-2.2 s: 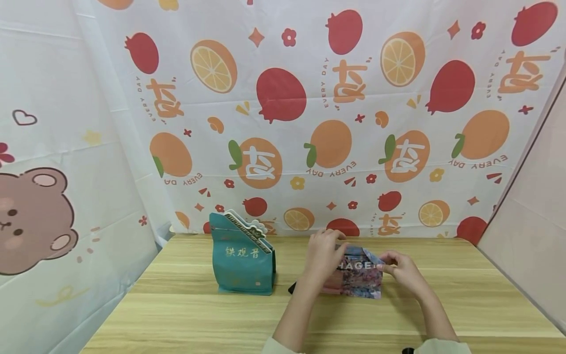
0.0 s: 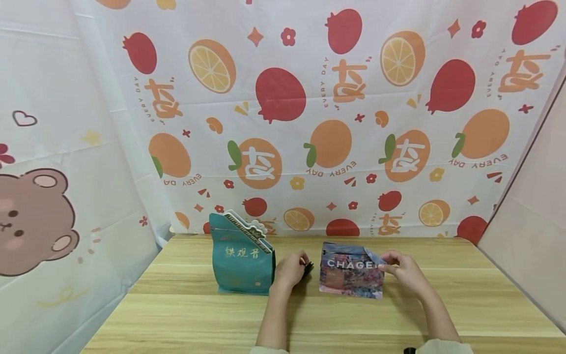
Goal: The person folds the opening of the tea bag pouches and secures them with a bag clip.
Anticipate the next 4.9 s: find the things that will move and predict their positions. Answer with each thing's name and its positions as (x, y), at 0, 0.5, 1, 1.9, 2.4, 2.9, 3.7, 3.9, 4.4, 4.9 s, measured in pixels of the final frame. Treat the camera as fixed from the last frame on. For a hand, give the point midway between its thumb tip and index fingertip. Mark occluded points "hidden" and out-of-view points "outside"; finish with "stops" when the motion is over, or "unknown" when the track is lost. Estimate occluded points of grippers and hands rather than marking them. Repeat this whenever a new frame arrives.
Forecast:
black bag clip: (306, 270) (302, 270) (301, 266) (300, 257) (304, 259) (303, 253) (305, 250) (306, 247) (311, 237) (317, 230)
left hand: (291, 266) (290, 271) (286, 265) (287, 255) (289, 255) (289, 252) (290, 248) (290, 244) (294, 234) (301, 228)

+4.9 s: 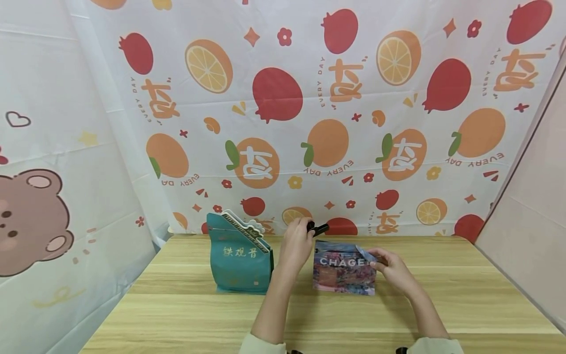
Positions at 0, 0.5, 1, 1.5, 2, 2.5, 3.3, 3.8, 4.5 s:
black bag clip: (316, 229) (326, 230) (340, 233) (347, 237) (351, 238) (352, 238) (352, 237) (356, 241) (357, 242)
left hand: (300, 226) (313, 228) (326, 229) (335, 236) (337, 235) (338, 236) (338, 234) (343, 236) (345, 239)

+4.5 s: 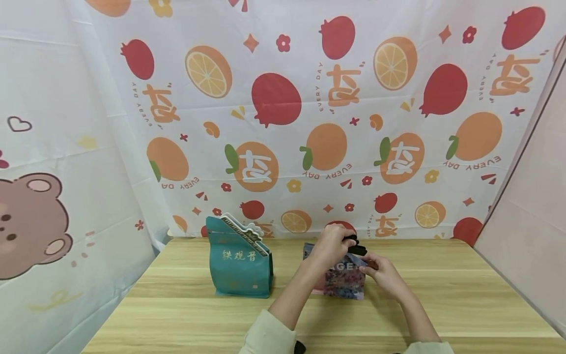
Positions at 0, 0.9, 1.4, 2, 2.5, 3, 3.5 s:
black bag clip: (354, 245) (357, 249) (357, 250) (357, 251) (359, 256) stops
left hand: (343, 241) (345, 245) (345, 244) (344, 248) (347, 253) stops

